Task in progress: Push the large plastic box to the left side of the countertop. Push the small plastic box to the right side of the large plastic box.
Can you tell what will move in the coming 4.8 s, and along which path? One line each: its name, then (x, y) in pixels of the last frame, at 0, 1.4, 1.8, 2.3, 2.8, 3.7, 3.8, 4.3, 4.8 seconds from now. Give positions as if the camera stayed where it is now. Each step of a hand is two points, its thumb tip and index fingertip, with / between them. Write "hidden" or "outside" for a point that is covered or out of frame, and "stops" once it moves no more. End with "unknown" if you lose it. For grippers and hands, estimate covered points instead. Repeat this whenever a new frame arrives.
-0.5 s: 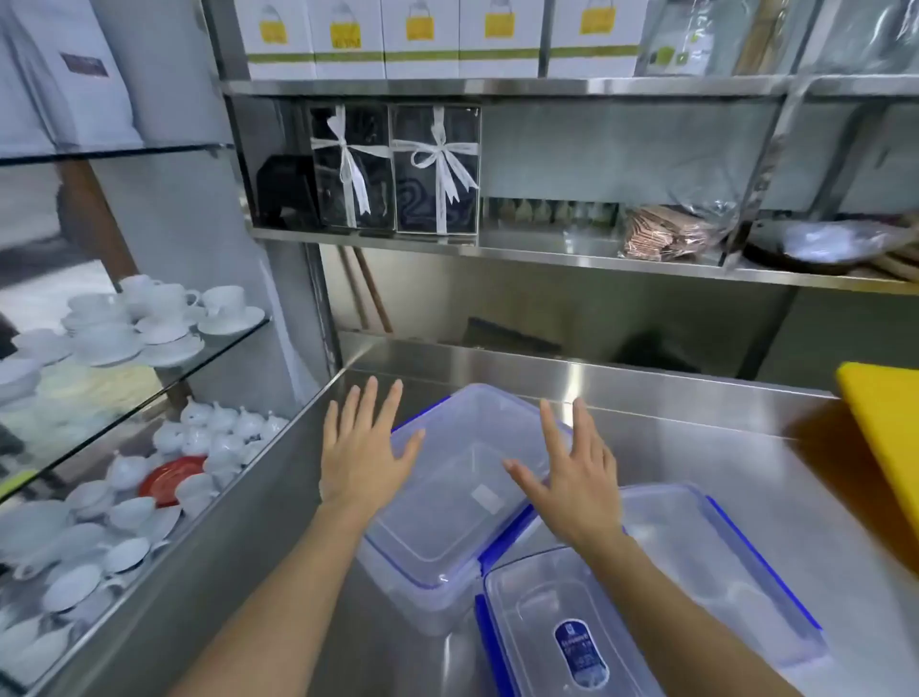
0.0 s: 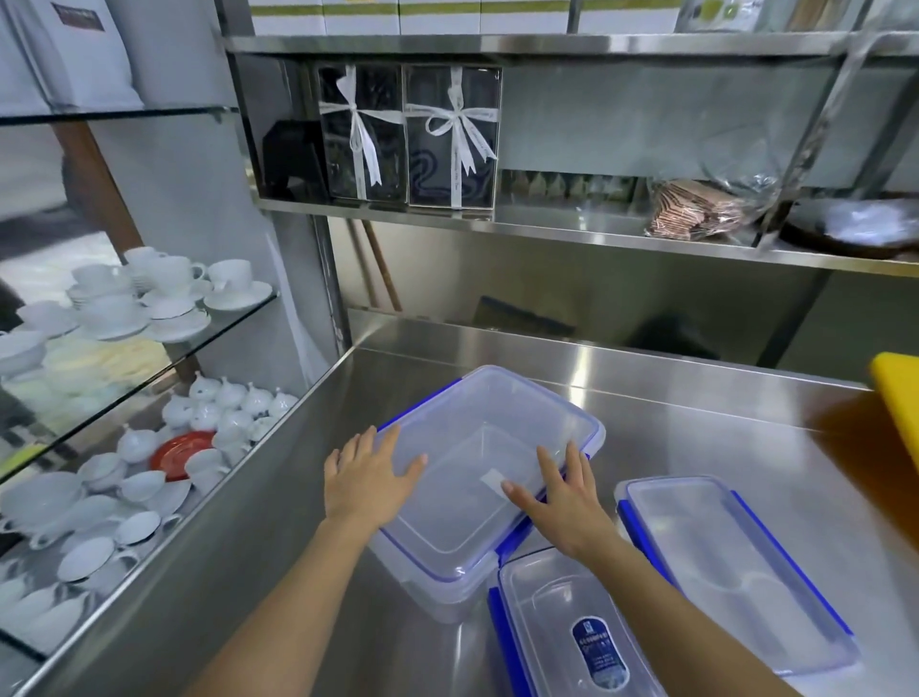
large clear plastic box with blue clips: (474, 481) (475, 410) (478, 401) (468, 400) stops
small clear plastic box with blue clips: (732, 572) (732, 572) (732, 572) (706, 583) (710, 560) (659, 471) (650, 455) (630, 409) (634, 413)
left hand: (422, 451)/(396, 419) (457, 467)/(456, 413) (459, 448)/(458, 404) (643, 484)/(609, 492) (720, 572)/(654, 503) (655, 512)/(643, 465) (641, 488)/(634, 450) (610, 439)/(607, 405) (615, 489)/(603, 468)
right hand: (506, 481)/(540, 438) (520, 483)/(507, 411) (522, 464)/(514, 408) (662, 487)/(666, 457) (706, 545)/(747, 497) (691, 540)/(692, 461) (677, 513)/(681, 451) (651, 464)/(650, 417) (655, 457)/(665, 444)

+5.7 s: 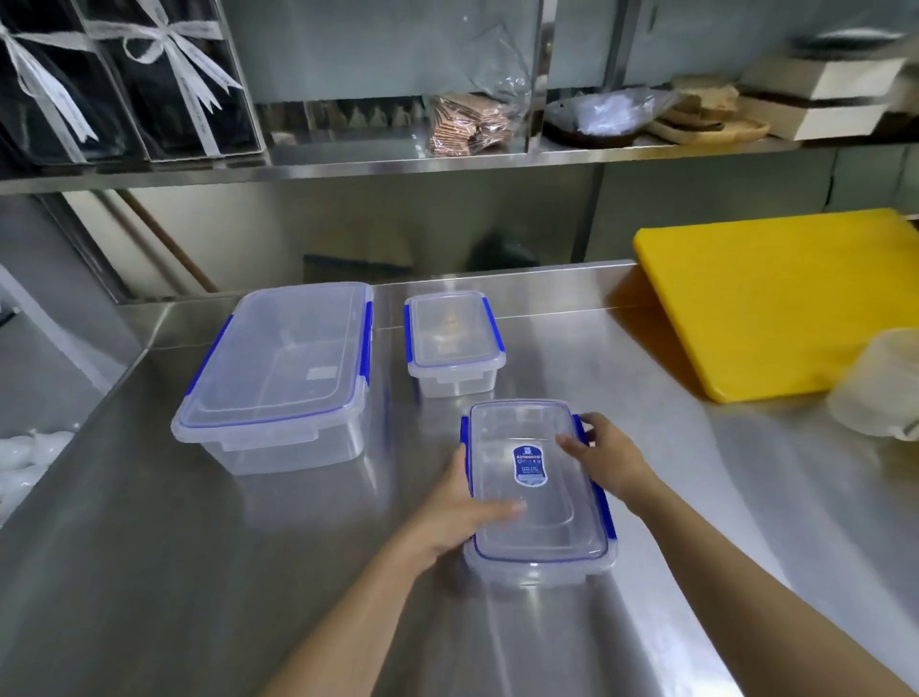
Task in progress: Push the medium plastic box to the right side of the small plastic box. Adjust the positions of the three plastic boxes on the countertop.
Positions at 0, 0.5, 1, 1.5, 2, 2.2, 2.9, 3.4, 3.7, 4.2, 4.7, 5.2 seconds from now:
large clear plastic box with blue clips: (281, 372) (281, 372) (281, 372) (281, 372) (281, 372) (296, 374) (260, 390) (230, 403) stops
small clear plastic box with blue clips: (452, 339) (452, 339) (452, 339) (452, 339) (452, 339) (452, 339) (452, 339) (452, 339) (449, 340) (431, 333) stops
medium clear plastic box with blue label: (536, 489) (578, 451) (572, 356) (566, 321) (568, 326) (568, 326) (568, 326) (568, 326) (568, 326) (568, 326) (566, 323) (579, 320)
left hand: (530, 514)/(494, 450) (561, 529)/(536, 429) (550, 403)/(553, 375) (549, 362)/(551, 336) (363, 311)/(336, 300) (276, 346)/(232, 335) (196, 380)/(152, 374) (365, 295)/(345, 281) (428, 351)/(400, 340) (409, 346)/(384, 331) (546, 341)/(535, 329) (559, 323)/(542, 307)
right hand: (551, 435)/(569, 419) (608, 536)/(602, 421) (614, 396)/(610, 374) (586, 361)/(603, 324) (414, 330)/(424, 323) (336, 364)/(358, 343) (276, 371)/(313, 345) (434, 316)/(444, 310) (465, 351)/(493, 338) (457, 334)/(478, 328) (588, 327)/(620, 320) (609, 313)/(636, 309)

